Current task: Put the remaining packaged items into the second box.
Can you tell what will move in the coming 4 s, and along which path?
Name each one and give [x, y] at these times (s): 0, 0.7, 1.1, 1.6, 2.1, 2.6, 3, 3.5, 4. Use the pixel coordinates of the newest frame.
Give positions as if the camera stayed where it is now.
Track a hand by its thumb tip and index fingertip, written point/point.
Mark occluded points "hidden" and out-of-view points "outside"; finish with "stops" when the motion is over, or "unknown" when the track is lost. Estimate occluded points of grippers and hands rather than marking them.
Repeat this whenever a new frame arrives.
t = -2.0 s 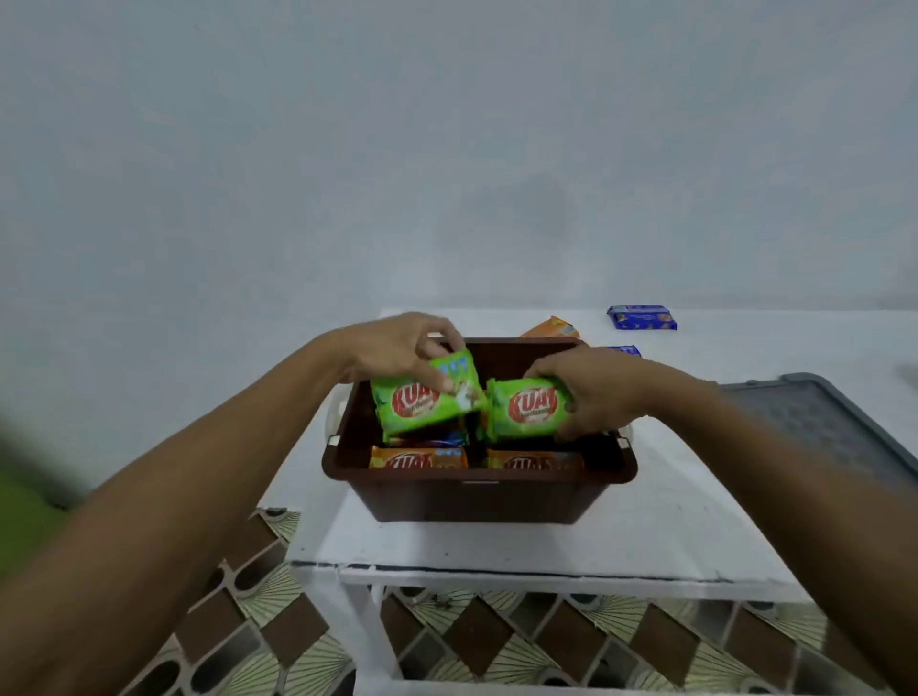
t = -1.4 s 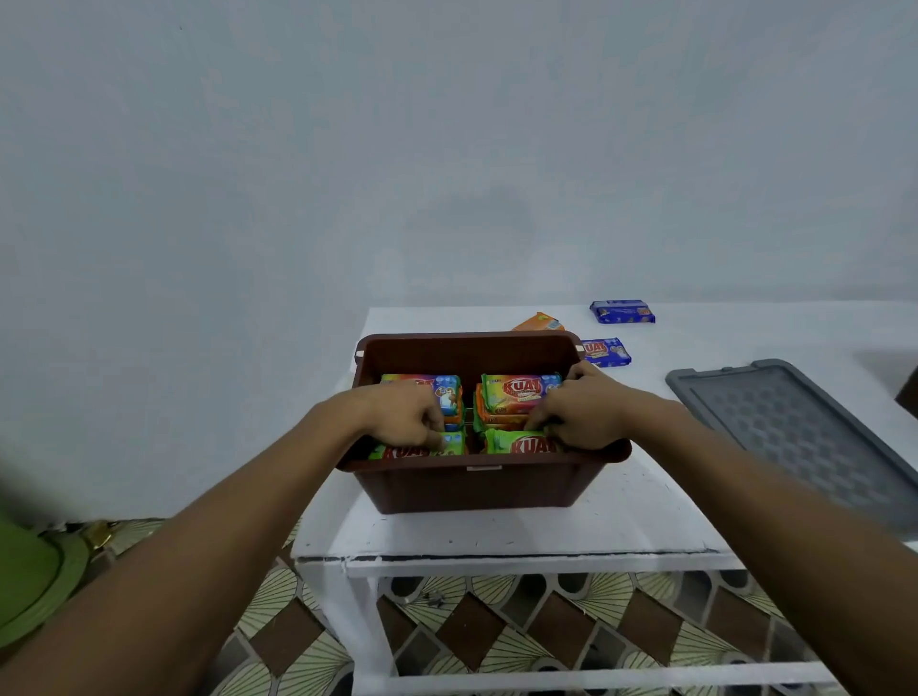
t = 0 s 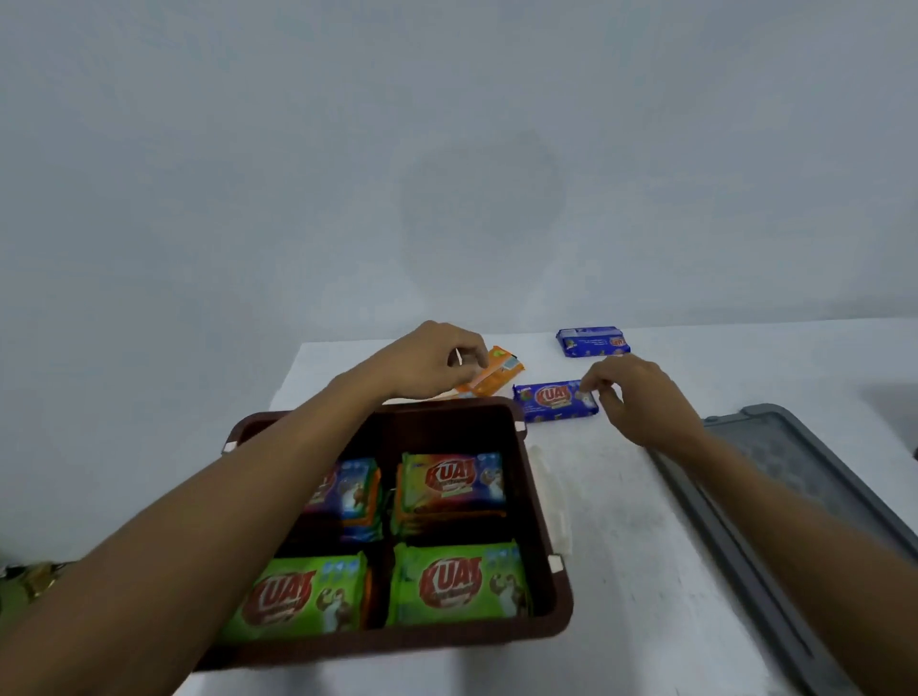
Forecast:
blue Kuat packet: [555, 399] [553, 397] [565, 365] [543, 332] [389, 374] [322, 488] [332, 485] [335, 479] [337, 479]
blue Kuat packet: [592, 342] [591, 340] [610, 339] [624, 318] [525, 349] [449, 459] [439, 469] [440, 466] [410, 463]
left hand: [476, 368]/[487, 370] [560, 413]/[559, 377] [566, 365]/[566, 353] [544, 312]/[550, 317] [418, 406]/[399, 345] [331, 523]/[360, 443] [336, 527]/[359, 450] [337, 520]/[353, 439] [335, 523]/[352, 437]
right hand: [606, 389]/[586, 392] [599, 357]/[603, 322] [629, 321]/[624, 334] [613, 333]/[619, 299] [525, 317]/[531, 303] [459, 450]/[471, 436] [439, 504]/[430, 448] [441, 499]/[434, 440] [427, 511]/[372, 486]

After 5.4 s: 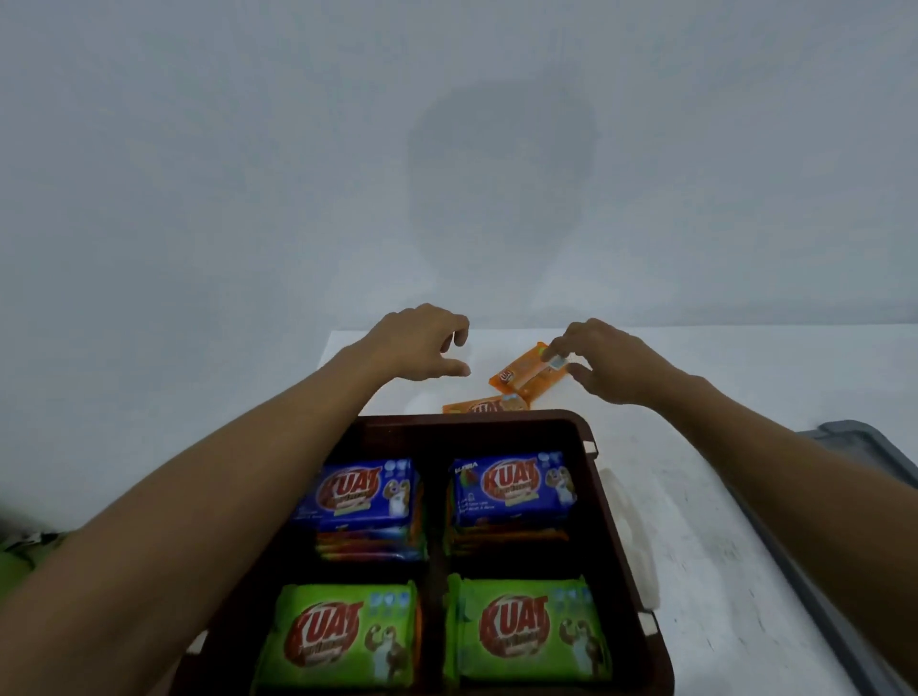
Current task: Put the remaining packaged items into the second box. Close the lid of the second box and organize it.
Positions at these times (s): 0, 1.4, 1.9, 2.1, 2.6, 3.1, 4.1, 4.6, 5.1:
orange Kuat packet: [531, 372] [572, 322] [545, 436] [531, 514] [505, 622] [745, 585] stops
orange Kuat packet: [485, 406] [467, 325] [380, 427] [344, 508] [328, 636] [596, 639] stops
gray plastic lid: [853, 531] [853, 531] [853, 531] [853, 531] [853, 531] [853, 531] [853, 531] [853, 531] outside
brown plastic box: [430, 574] [430, 574] [430, 574] [430, 574] [430, 574] [449, 587] [649, 615] outside outside
left hand: [472, 365]/[459, 341] [481, 309]/[472, 313] [403, 358]/[428, 371] [380, 433]/[404, 446] [374, 577]/[362, 579] [377, 541]/[383, 533] [564, 559]/[587, 535] [670, 548]/[682, 525] outside
right hand: [569, 365]/[545, 359] [579, 293]/[565, 282] [530, 375]/[525, 365] [511, 449]/[504, 437] [490, 587]/[471, 569] [576, 494]/[572, 427] [756, 467]/[738, 422] outside outside

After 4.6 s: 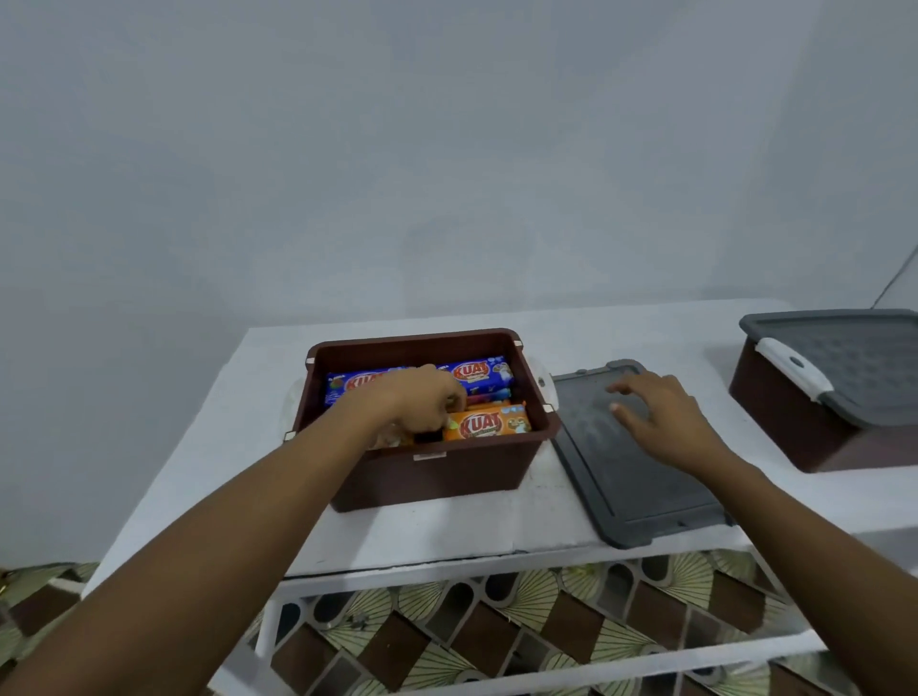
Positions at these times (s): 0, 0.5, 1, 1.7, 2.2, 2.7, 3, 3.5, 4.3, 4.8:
gray plastic lid: [634, 453] [667, 460] [599, 400] [421, 382] [426, 387] [425, 388] [425, 389] [426, 390] [520, 381] [519, 366]
brown plastic box: [423, 445] [423, 445] [423, 445] [423, 445] [423, 445] [423, 445] [423, 445] [423, 445] [423, 445] [538, 431]
left hand: [449, 417]/[465, 408] [642, 401]/[638, 380] [607, 311]/[577, 261] [306, 390]/[309, 360] [313, 406]/[292, 399] [310, 405]/[301, 369] [331, 400]/[313, 368] [322, 394]/[323, 368] [487, 361]/[435, 324] [456, 365]/[431, 345]
right hand: [612, 407]/[610, 391] [742, 486]/[753, 447] [734, 396]/[724, 356] [534, 387]/[526, 381] [527, 397]/[525, 398] [533, 393]/[537, 364] [532, 381]/[533, 356] [532, 383]/[531, 365] [583, 357]/[594, 330] [618, 342]/[603, 343]

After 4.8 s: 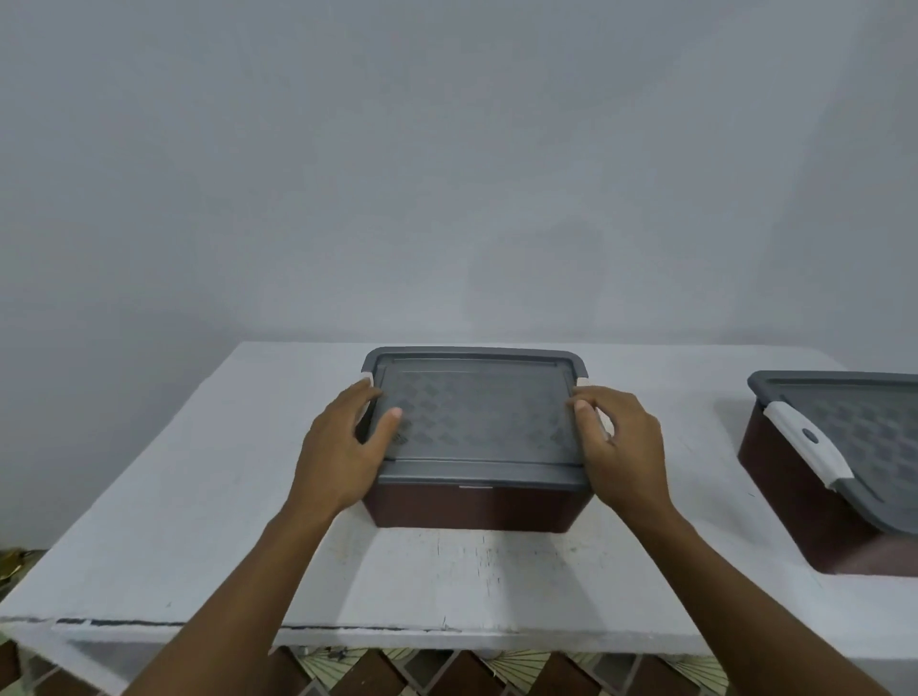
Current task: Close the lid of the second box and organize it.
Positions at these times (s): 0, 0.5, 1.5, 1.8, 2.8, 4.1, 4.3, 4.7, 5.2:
gray plastic lid: [476, 413] [468, 329] [449, 311] stops
brown plastic box: [476, 495] [469, 377] [450, 360] stops
brown box with gray lid: [846, 466] [846, 466] [846, 466] [901, 483] [704, 407] [628, 327] [626, 329] [635, 331] [635, 331]
left hand: [397, 409]/[380, 383] [408, 327]/[403, 320] [621, 370]/[602, 352] [820, 420]/[781, 422] [706, 424]/[658, 387] [590, 337]/[565, 308] [586, 342]/[566, 309] [530, 435]/[514, 406] [512, 459]/[499, 426]
right hand: [583, 398]/[572, 395] [550, 319]/[542, 327] [740, 366]/[729, 367] outside [834, 437]/[777, 382] [667, 342]/[665, 311] [660, 347]/[666, 319] [590, 440]/[596, 407] [587, 456]/[588, 425]

